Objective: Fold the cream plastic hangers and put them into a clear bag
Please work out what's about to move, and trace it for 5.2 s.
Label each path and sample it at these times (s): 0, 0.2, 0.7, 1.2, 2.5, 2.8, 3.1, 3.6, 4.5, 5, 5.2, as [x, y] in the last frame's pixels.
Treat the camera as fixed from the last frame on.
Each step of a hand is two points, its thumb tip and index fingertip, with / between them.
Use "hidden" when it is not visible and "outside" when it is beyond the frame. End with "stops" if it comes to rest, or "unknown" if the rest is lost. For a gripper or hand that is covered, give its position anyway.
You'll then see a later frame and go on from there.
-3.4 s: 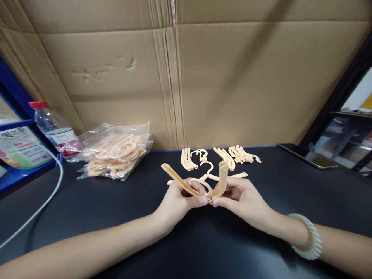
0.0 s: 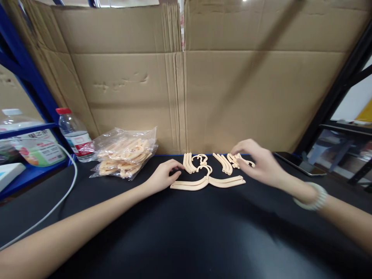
cream plastic hanger arm: [185, 163] [185, 163] [186, 162] [183, 164] [194, 175] [193, 183] [192, 184] [193, 187] [193, 185] [194, 188] [195, 190]
cream plastic hanger hook: [196, 158] [196, 158] [197, 157] [199, 150] [220, 179] [221, 171] [218, 170] [218, 171] [221, 171] [218, 173] [217, 174]
left hand: [178, 173]/[185, 171] [182, 170]/[187, 167] [182, 168]/[189, 167] [184, 169]/[188, 170] [203, 186]/[195, 180] [204, 190]/[200, 190] [203, 189]/[199, 189] [204, 192]/[200, 193] [206, 192]/[201, 191] [206, 196]/[204, 196] [207, 199]/[205, 199]

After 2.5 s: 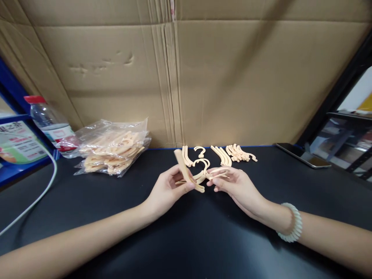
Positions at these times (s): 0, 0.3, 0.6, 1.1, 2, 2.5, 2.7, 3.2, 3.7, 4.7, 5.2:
cream plastic hanger arm: [186, 173] [184, 183] [183, 183] [184, 187] [184, 185] [186, 188] [187, 191] [188, 198] [185, 183] [178, 182] [176, 180]
cream plastic hanger hook: [217, 176] [219, 167] [216, 166] [215, 166] [219, 166] [215, 169] [214, 171] [214, 175] [213, 169] [201, 168] [204, 166]
cream plastic hanger arm: [219, 155] [219, 155] [219, 155] [219, 155] [219, 155] [219, 155] [219, 155] [219, 155] [219, 155] [218, 154] [217, 167]
left hand: [198, 184]/[189, 177] [199, 189]/[194, 188] [198, 188]/[193, 188] [199, 191]/[195, 192] [201, 190]/[196, 190] [202, 195]/[199, 195] [203, 199]/[200, 198] [203, 202]/[201, 204] [205, 194]/[197, 184] [206, 192]/[201, 190] [204, 191]/[200, 188]
right hand: [212, 180]/[212, 177] [210, 181]/[210, 183] [211, 181]/[209, 184] [209, 182]/[212, 186] [212, 180]/[213, 185] [210, 182]/[215, 188] [209, 183]/[217, 188] [208, 186]/[216, 192] [207, 185]/[216, 193] [222, 159]/[219, 162] [223, 169]/[222, 162]

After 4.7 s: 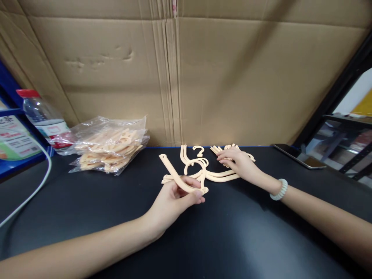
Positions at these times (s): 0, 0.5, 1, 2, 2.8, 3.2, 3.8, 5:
cream plastic hanger arm: [178, 181] [176, 179] [177, 181] [179, 185] [181, 181] [171, 176] [191, 195] [182, 185]
cream plastic hanger hook: [202, 167] [204, 165] [203, 168] hidden [205, 171] [200, 162] [219, 174] [203, 162]
cream plastic hanger arm: [217, 153] [218, 166] [222, 166] [221, 173] [222, 174] [224, 181] [227, 189] [224, 183]
left hand: [206, 191]/[201, 189] [204, 190]/[200, 187] [206, 194]/[200, 190] [207, 201]/[204, 199] [207, 197]/[201, 194] [198, 183]/[187, 183] [191, 198]/[201, 190] [202, 215]/[206, 190]
right hand: [221, 158]/[218, 161] [223, 168]/[222, 162] [213, 188]/[211, 180] [209, 195]/[207, 189] [207, 197]/[206, 194] [228, 184]/[230, 179] [234, 188]/[235, 185] [231, 184]/[239, 180]

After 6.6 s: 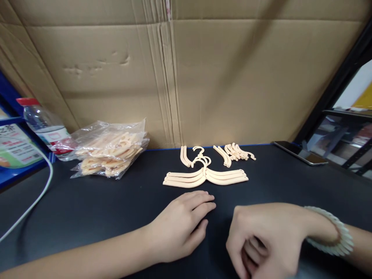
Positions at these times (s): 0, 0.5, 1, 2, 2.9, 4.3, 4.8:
cream plastic hanger arm: [182, 157] [182, 157] [182, 157] [174, 158] [171, 161] [184, 184] [184, 187]
cream plastic hanger hook: hidden hidden hidden [204, 136] [224, 150] [212, 168] [213, 170]
left hand: [204, 222]/[219, 207] [229, 278]/[243, 224] outside [178, 154]/[175, 151] [174, 155]/[172, 152] [187, 187]/[186, 181] [187, 191]/[185, 185]

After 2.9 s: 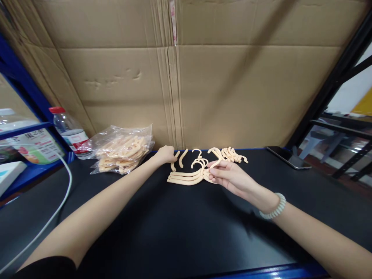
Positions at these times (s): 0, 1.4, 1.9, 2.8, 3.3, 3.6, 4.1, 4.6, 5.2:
cream plastic hanger arm: [174, 161] [185, 181] [185, 183] [183, 185] [183, 181] [180, 182] [177, 180] stops
cream plastic hanger hook: [217, 155] [207, 169] [208, 170] [208, 170] [211, 169] [209, 174] [196, 168] [196, 169] [213, 176]
left hand: [177, 157]/[175, 154] [187, 183]/[187, 179] [188, 186]/[186, 181] [185, 185]/[185, 182] [194, 185]/[188, 179] [199, 189]/[190, 184] [198, 185]/[185, 183] [198, 186]/[189, 184] [200, 186]/[196, 189]
right hand: [210, 171]/[208, 167] [204, 180]/[205, 183] [201, 182]/[205, 187] [203, 182]/[206, 187] [200, 180]/[204, 183] [198, 184]/[203, 189] [206, 171]/[203, 168] [219, 163]/[216, 166] [219, 154]/[219, 154]

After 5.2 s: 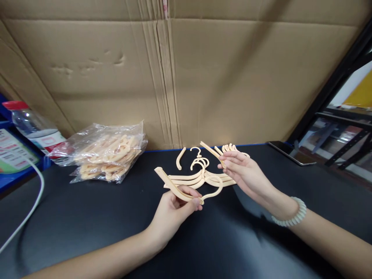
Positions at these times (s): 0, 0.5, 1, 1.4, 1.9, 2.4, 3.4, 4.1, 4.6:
cream plastic hanger arm: [174, 190] [171, 192] [172, 194] [170, 191] [174, 183] [185, 192] stops
cream plastic hanger hook: [218, 184] [197, 188] [191, 196] [194, 189] [195, 167] [213, 166] [208, 168] stops
cream plastic hanger arm: [216, 154] [213, 168] [212, 176] [213, 186] [224, 182] [227, 186] [224, 187] [223, 182] [224, 184]
left hand: [204, 197]/[199, 199] [201, 199]/[196, 195] [202, 205]/[201, 203] [200, 201]/[195, 200] [188, 182]/[179, 184] [176, 191]/[178, 192] [180, 193]/[183, 186] [179, 191]/[184, 187] [177, 190]/[183, 187]
right hand: [225, 157]/[223, 155] [206, 189]/[205, 182] [204, 195]/[201, 192] [201, 204]/[202, 200] [226, 187]/[227, 180] [233, 188]/[233, 184] [226, 188]/[220, 176] [226, 181]/[222, 175] [233, 168]/[228, 165]

